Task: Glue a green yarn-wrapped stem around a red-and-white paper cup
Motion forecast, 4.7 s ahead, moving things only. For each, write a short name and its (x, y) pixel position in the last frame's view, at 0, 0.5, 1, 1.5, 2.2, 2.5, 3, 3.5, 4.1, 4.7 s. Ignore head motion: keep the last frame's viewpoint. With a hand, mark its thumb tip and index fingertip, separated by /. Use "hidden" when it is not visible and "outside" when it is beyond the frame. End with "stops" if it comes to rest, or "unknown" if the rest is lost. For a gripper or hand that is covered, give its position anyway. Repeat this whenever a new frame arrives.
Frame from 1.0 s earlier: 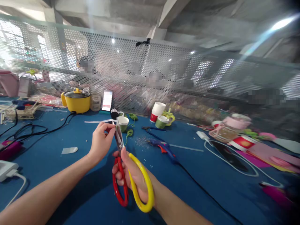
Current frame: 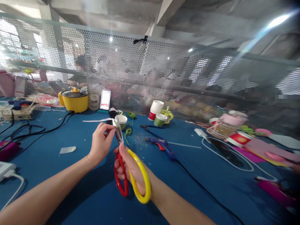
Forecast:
red-and-yellow scissors: (125, 160) (128, 159) (135, 167) stops
blue hot glue gun: (162, 145) (162, 145) (162, 145) (162, 145) (162, 145) (162, 145) (159, 136) (147, 144) (145, 146) (145, 146)
green yarn-wrapped stem: (112, 129) (111, 129) (113, 149) (127, 143) (124, 144) (116, 139) (115, 140) (114, 138) stops
left hand: (114, 129)/(115, 130) (115, 128)/(114, 128) (125, 134)/(123, 135) (132, 143)/(131, 144) (128, 144)/(127, 143) (120, 139)/(119, 138) (120, 138)/(118, 138) (117, 138)/(117, 137) stops
right hand: (121, 143)/(117, 154) (122, 144)/(120, 154) (133, 163)/(132, 158) (131, 142)/(132, 148) (131, 143)/(130, 148) (168, 129)/(166, 131) (161, 144)/(161, 142) (139, 150)/(142, 157) (138, 151)/(139, 156) (138, 152)/(139, 156)

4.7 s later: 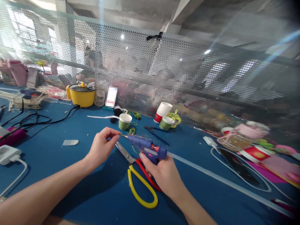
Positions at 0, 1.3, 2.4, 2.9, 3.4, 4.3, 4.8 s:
blue hot glue gun: (149, 149) (151, 147) (156, 142) hidden hidden (159, 153) (159, 153)
green yarn-wrapped stem: (116, 136) (111, 144) (110, 144) (116, 140) (119, 142) (123, 145) (123, 146)
left hand: (120, 136)/(120, 136) (122, 135)/(120, 136) (121, 135)/(119, 135) (123, 137)/(121, 137) (125, 140)/(123, 140) (124, 143)/(126, 144) (125, 145)/(126, 146)
right hand: (141, 154)/(142, 158) (142, 153)/(142, 158) (155, 144)/(160, 152) (134, 144)/(130, 138) (143, 135)/(141, 135) (138, 140)/(127, 141) (137, 140)/(127, 141)

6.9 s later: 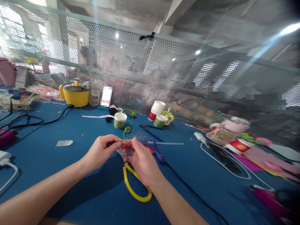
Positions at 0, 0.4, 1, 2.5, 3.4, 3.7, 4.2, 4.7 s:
left hand: (123, 143)/(124, 146) (121, 144)/(123, 146) (121, 144)/(125, 146) (123, 144)/(121, 150) (122, 145)/(120, 149) (124, 145)/(120, 153) (121, 139)/(118, 146) (123, 143)/(119, 149)
right hand: (134, 137)/(124, 143) (131, 139)/(123, 144) (125, 141)/(126, 147) (125, 142)/(123, 142) (124, 141)/(124, 145) (126, 141)/(123, 142) (128, 140)/(125, 142) (130, 139)/(132, 152)

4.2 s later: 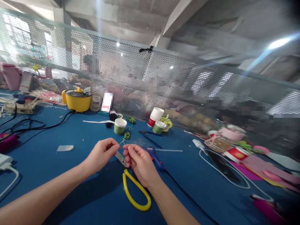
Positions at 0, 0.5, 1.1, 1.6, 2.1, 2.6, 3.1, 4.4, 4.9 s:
green yarn-wrapped stem: (121, 144) (122, 148) (120, 149) (121, 153) (122, 152) (119, 151) (122, 154) (121, 152) (117, 149)
left hand: (121, 145)/(118, 152) (123, 149)/(119, 155) (125, 149)/(120, 155) (126, 151)/(122, 157) (126, 153)/(121, 158) (124, 158)/(123, 162) (123, 157)/(122, 162) (124, 157)/(125, 157) unknown
right hand: (128, 146)/(125, 148) (130, 145)/(131, 157) (161, 133)/(166, 152) unknown

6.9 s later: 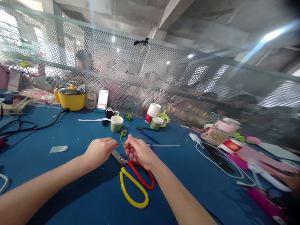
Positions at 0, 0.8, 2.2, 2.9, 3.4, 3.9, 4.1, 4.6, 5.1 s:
green yarn-wrapped stem: (120, 144) (117, 141) (114, 142) (113, 139) (116, 140) (115, 136) (116, 135) (120, 149) (122, 154)
left hand: (116, 145)/(116, 148) (113, 141)/(113, 140) (117, 142)/(113, 147) (120, 143)/(116, 144) (119, 142)/(118, 143) (114, 132)/(114, 134) (113, 132)/(114, 133) (113, 142)/(112, 144) (114, 143)/(112, 144)
right hand: (127, 135)/(125, 147) (126, 139)/(127, 146) (121, 141)/(120, 144) (129, 133)/(130, 132) (123, 137)/(124, 138) (129, 132)/(127, 133) (130, 133)/(127, 135) (131, 133)/(129, 137) (132, 139)/(132, 148)

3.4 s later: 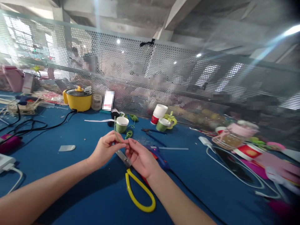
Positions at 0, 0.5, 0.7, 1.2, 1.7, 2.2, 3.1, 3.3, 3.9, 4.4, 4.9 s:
green yarn-wrapped stem: (122, 141) (121, 137) (123, 136) (127, 151) (128, 156) (127, 151) (127, 153) (126, 152) (126, 145) (127, 145) (125, 154)
left hand: (125, 144)/(124, 144) (120, 133)/(120, 136) (119, 133)/(120, 134) (120, 143)/(119, 145) (121, 144)/(119, 146) (119, 137)/(118, 141) (120, 140)/(117, 142) (120, 137)/(117, 141) (120, 134)/(116, 137) (121, 138)/(119, 141) (122, 142)/(127, 142)
right hand: (129, 139)/(130, 140) (136, 134)/(133, 135) (137, 134)/(133, 136) (138, 135)/(135, 139) (139, 141)/(139, 150) (139, 137)/(136, 143) (138, 137)/(136, 144) (137, 138)/(136, 142) (135, 138)/(131, 140) (136, 139)/(133, 142) (127, 145)/(126, 151)

